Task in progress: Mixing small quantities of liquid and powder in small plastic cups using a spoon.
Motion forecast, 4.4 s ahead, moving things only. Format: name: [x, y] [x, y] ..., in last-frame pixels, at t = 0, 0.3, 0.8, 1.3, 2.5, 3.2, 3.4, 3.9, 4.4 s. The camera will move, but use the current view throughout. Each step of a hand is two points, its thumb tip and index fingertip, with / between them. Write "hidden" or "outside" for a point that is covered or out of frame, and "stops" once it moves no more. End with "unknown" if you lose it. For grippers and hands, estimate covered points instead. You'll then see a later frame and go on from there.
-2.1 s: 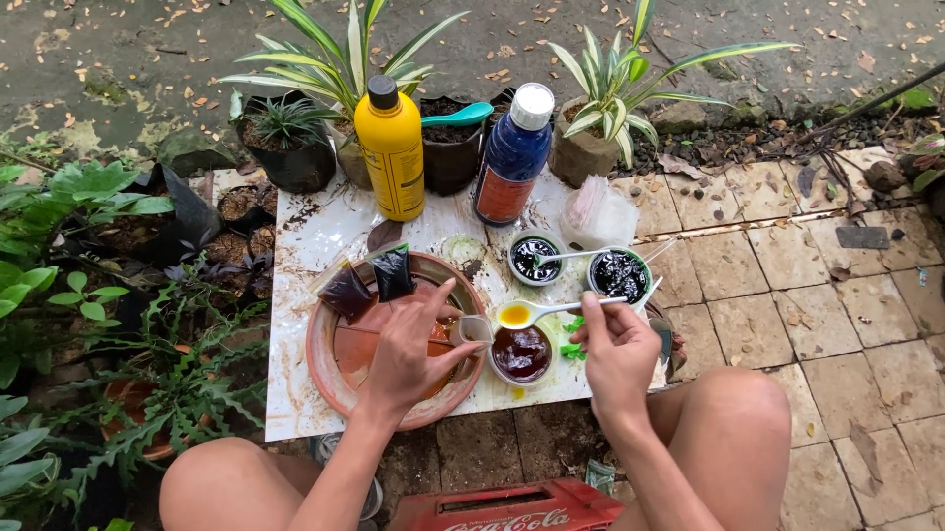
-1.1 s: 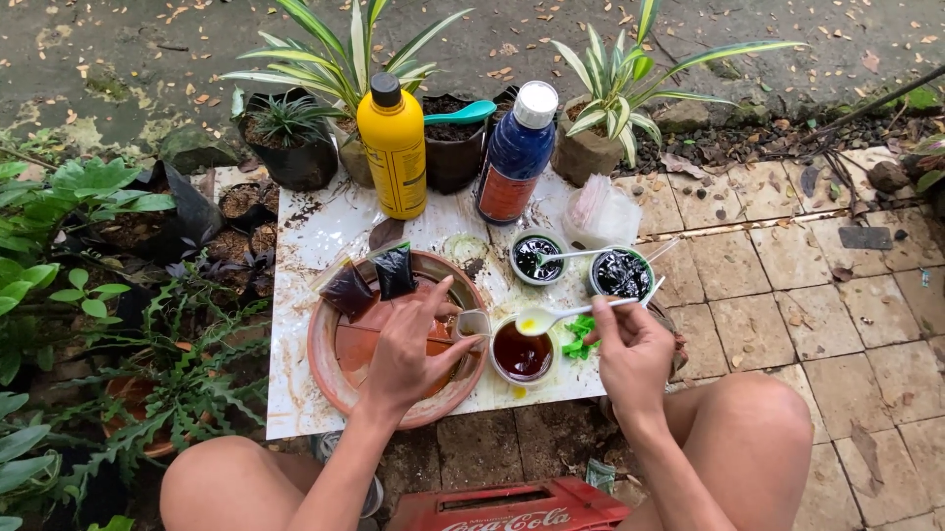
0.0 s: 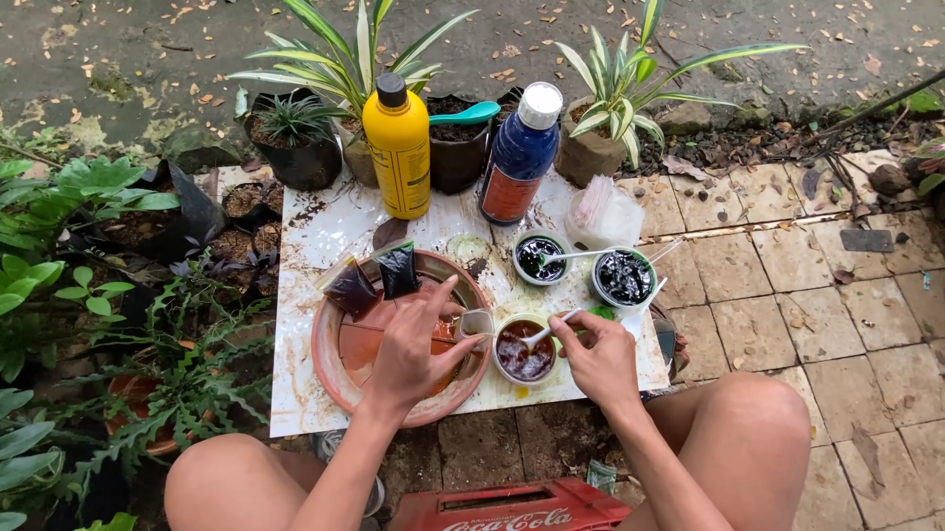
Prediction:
white plastic spoon: [549, 329] [554, 327] [555, 337] [549, 333] [550, 331] [562, 313] [556, 310] [525, 322] [574, 306]
right hand: [550, 322]/[550, 327] [564, 316]/[563, 321] [561, 324]/[558, 326] [549, 326]/[548, 326] [556, 321]/[556, 327] [599, 298]/[593, 303] [596, 296]/[589, 303] [547, 320]/[539, 316] [608, 298]/[604, 298]

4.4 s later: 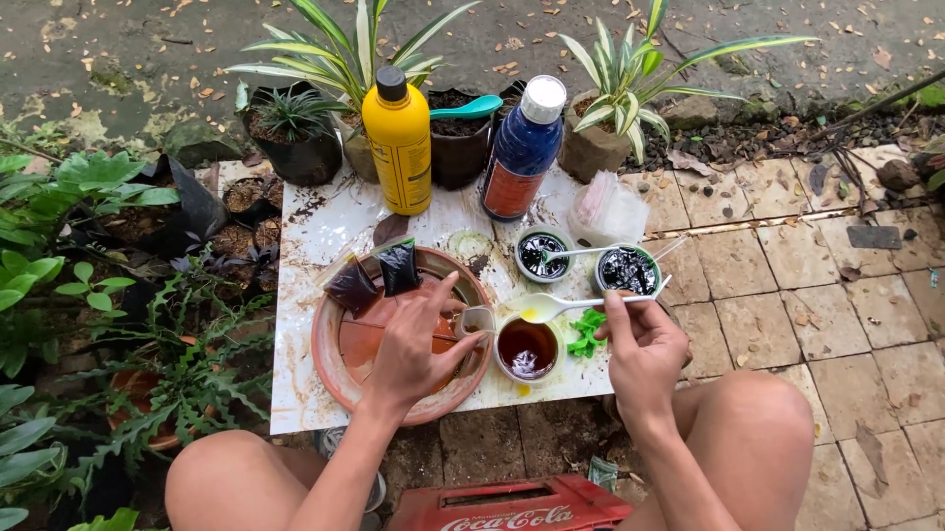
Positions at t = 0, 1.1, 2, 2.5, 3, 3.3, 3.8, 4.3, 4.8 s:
white plastic spoon: [576, 304] [560, 324] [546, 324] [558, 327] [556, 325] [572, 317] [554, 305] [540, 309] [556, 330]
right hand: [611, 296]/[607, 296] [570, 312]/[568, 314] [552, 320]/[551, 319] [570, 317]/[569, 319] [573, 316]/[567, 317] [607, 300]/[599, 307] [589, 294]/[582, 297] [570, 311]/[563, 306] [579, 317]/[575, 321]

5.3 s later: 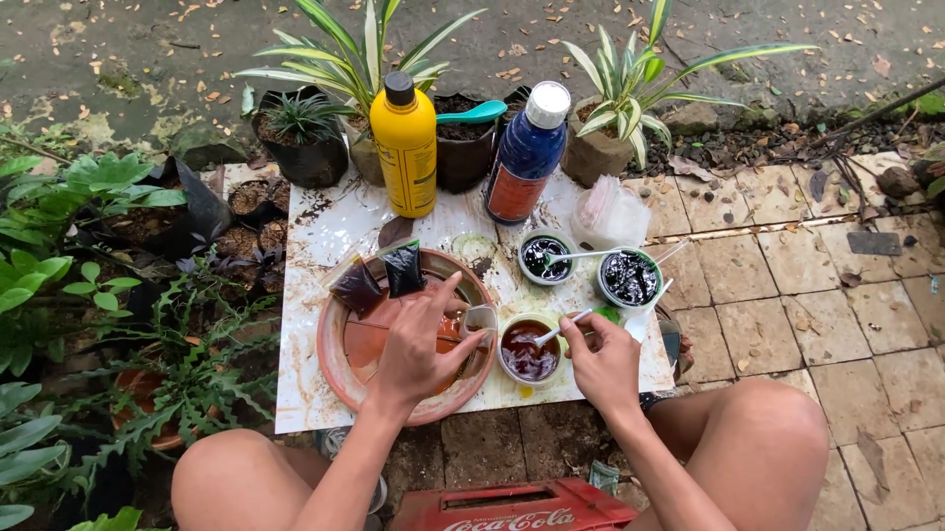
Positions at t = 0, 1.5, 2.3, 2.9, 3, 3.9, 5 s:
white plastic spoon: [555, 332] [559, 330] [568, 316] [564, 321] [564, 320] [574, 307] [569, 305]
small clear plastic pouch: [478, 320] [478, 322] [478, 322] [462, 311] [460, 310] [475, 319] [484, 324]
left hand: [485, 334]/[461, 277] [483, 335]/[459, 276] [484, 338]/[460, 277] [471, 324]/[437, 266] [470, 323]/[435, 266] [484, 335]/[454, 273] [494, 339]/[467, 275]
right hand: [564, 323]/[560, 327] [572, 318]/[569, 321] [604, 302]/[595, 309] [591, 304]/[586, 311] [592, 303]/[586, 312] [610, 294]/[602, 297] [609, 296]/[601, 298]

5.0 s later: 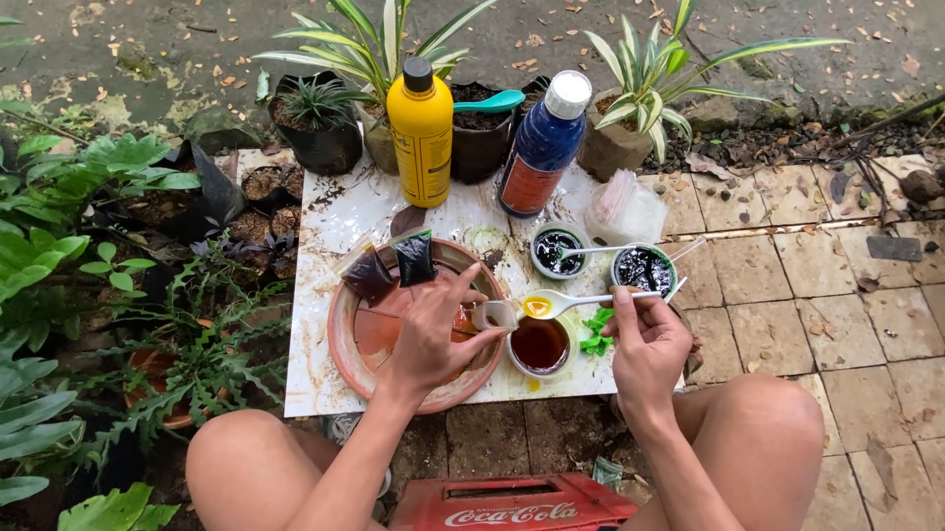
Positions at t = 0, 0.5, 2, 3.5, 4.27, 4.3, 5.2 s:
white plastic spoon: [582, 299] [576, 298] [581, 315] [558, 323] [575, 318] stops
right hand: [623, 291]/[615, 293] [617, 293]/[609, 293] [608, 303]/[603, 307] [565, 316]/[564, 321] [600, 307]/[592, 308] [596, 308]/[589, 309] [603, 304]/[593, 307]

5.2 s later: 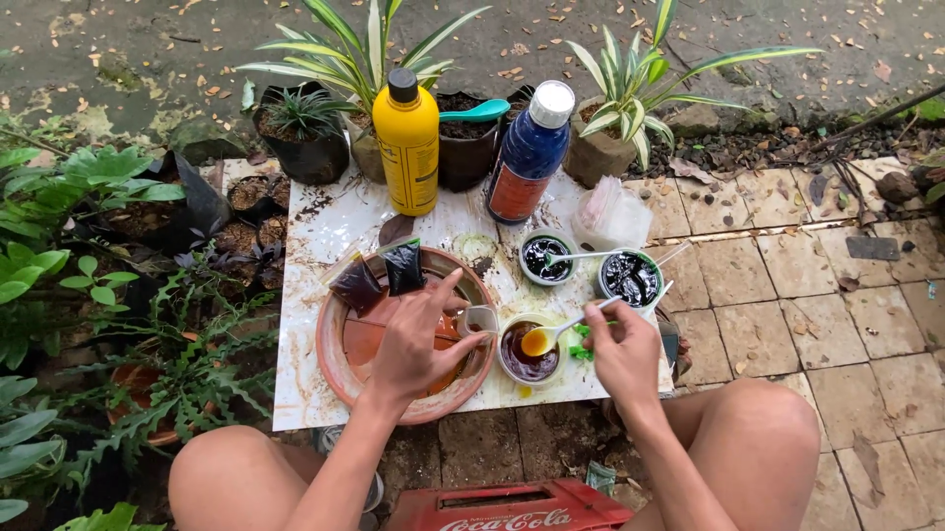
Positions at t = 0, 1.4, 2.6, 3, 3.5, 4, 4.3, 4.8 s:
white plastic spoon: [567, 324] [580, 300] [556, 330] [563, 327] [579, 311] [544, 312] [557, 305] [560, 330]
right hand: [591, 309]/[582, 312] [619, 301]/[611, 295] [570, 320]/[564, 324] [581, 315]/[572, 320] [615, 302]/[605, 306] [577, 315]/[565, 311] [594, 312]/[581, 304] [587, 316]/[579, 321]

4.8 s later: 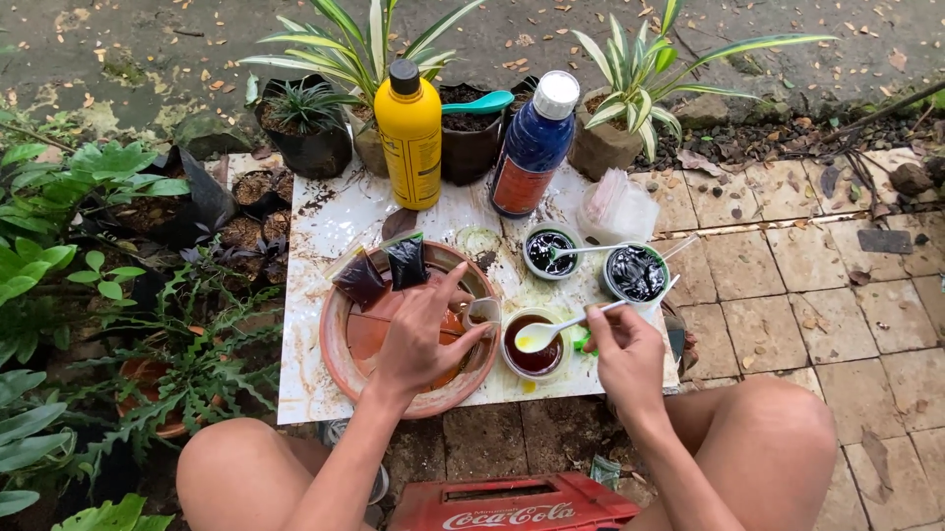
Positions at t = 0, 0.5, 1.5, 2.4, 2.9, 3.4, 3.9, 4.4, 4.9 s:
white plastic spoon: [564, 324] [562, 326] [580, 306] [570, 297] [587, 305] [577, 308] [557, 326] stops
left hand: [488, 328]/[466, 264] [486, 327]/[464, 265] [489, 331]/[467, 266] [487, 331]/[466, 267] [487, 325]/[469, 282] [485, 325]/[472, 295] stops
right hand: [591, 311]/[583, 315] [579, 316]/[571, 320] [618, 296]/[607, 301] [604, 301]/[595, 294] [618, 300]/[614, 298] [607, 299]/[601, 301] [578, 312]/[571, 318] [574, 313]/[569, 315] [566, 318]/[564, 318]

